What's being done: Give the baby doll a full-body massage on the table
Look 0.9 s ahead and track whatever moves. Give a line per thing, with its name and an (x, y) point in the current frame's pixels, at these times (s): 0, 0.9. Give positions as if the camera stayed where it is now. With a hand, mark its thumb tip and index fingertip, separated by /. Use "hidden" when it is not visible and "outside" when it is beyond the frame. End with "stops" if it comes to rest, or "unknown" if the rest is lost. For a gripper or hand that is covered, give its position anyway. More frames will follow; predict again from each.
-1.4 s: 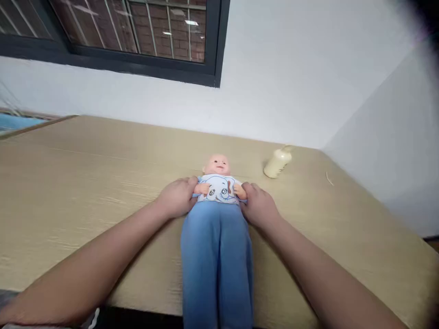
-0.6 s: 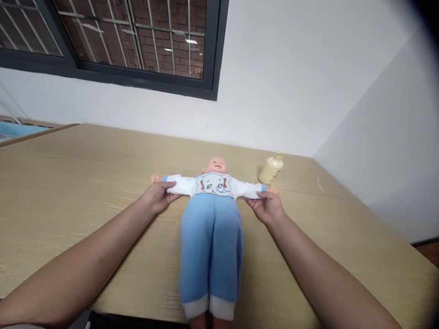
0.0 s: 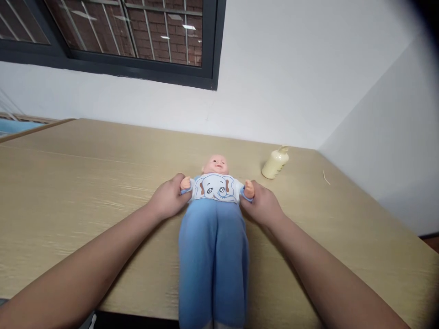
right hand: (242, 195)/(248, 195) (255, 188)/(255, 182)

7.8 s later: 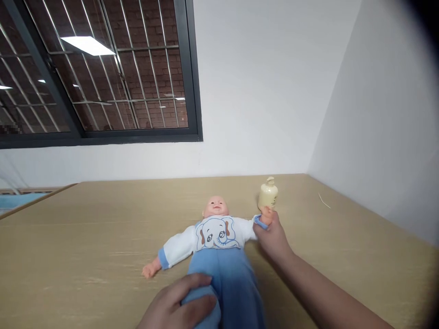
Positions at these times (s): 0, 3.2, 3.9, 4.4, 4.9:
baby doll in white top and blue pants: (219, 258) (228, 252) stops
left hand: (205, 307)/(211, 284) (221, 291)/(226, 276) unknown
right hand: (256, 224)/(260, 212) (251, 228)/(246, 210) (254, 219)/(255, 215) (261, 213)/(255, 213) (250, 227)/(250, 208)

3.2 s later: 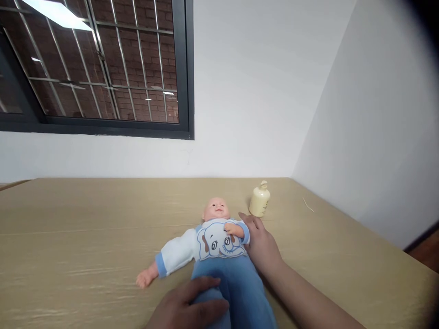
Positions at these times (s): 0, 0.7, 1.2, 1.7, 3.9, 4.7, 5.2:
right hand: (244, 235)/(240, 216) (248, 226)/(248, 220) (255, 218)/(248, 218) (244, 234)/(244, 214) (244, 233)/(235, 215) (249, 227)/(250, 219) (256, 220)/(251, 219)

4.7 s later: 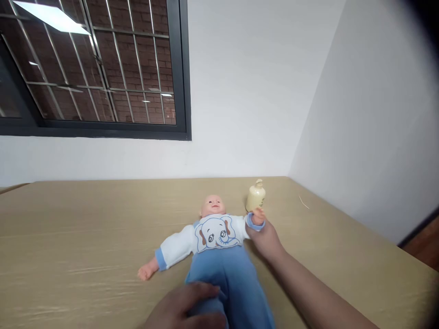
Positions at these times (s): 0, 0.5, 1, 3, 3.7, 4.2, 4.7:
right hand: (245, 224)/(246, 216) (251, 217)/(247, 217) (238, 227)/(239, 221) (240, 233)/(237, 223) (238, 233)/(236, 226) (252, 224)/(248, 217) (251, 224)/(250, 216)

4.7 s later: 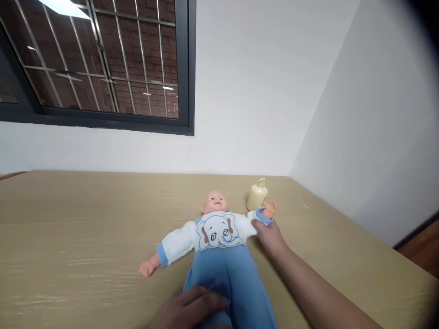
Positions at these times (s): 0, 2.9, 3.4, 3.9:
baby doll in white top and blue pants: (220, 255) (212, 249) (189, 263) (194, 260)
left hand: outside/(230, 317) (187, 261)/(181, 233) (171, 231)/(168, 222) (170, 236)/(168, 236)
right hand: (253, 222)/(252, 214) (243, 232)/(244, 225) (228, 238)/(233, 231) (240, 255)/(240, 266)

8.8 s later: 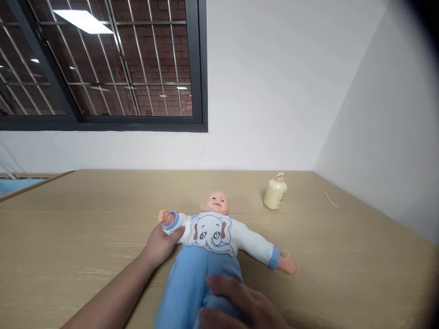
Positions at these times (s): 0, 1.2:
right hand: outside/(202, 309) outside

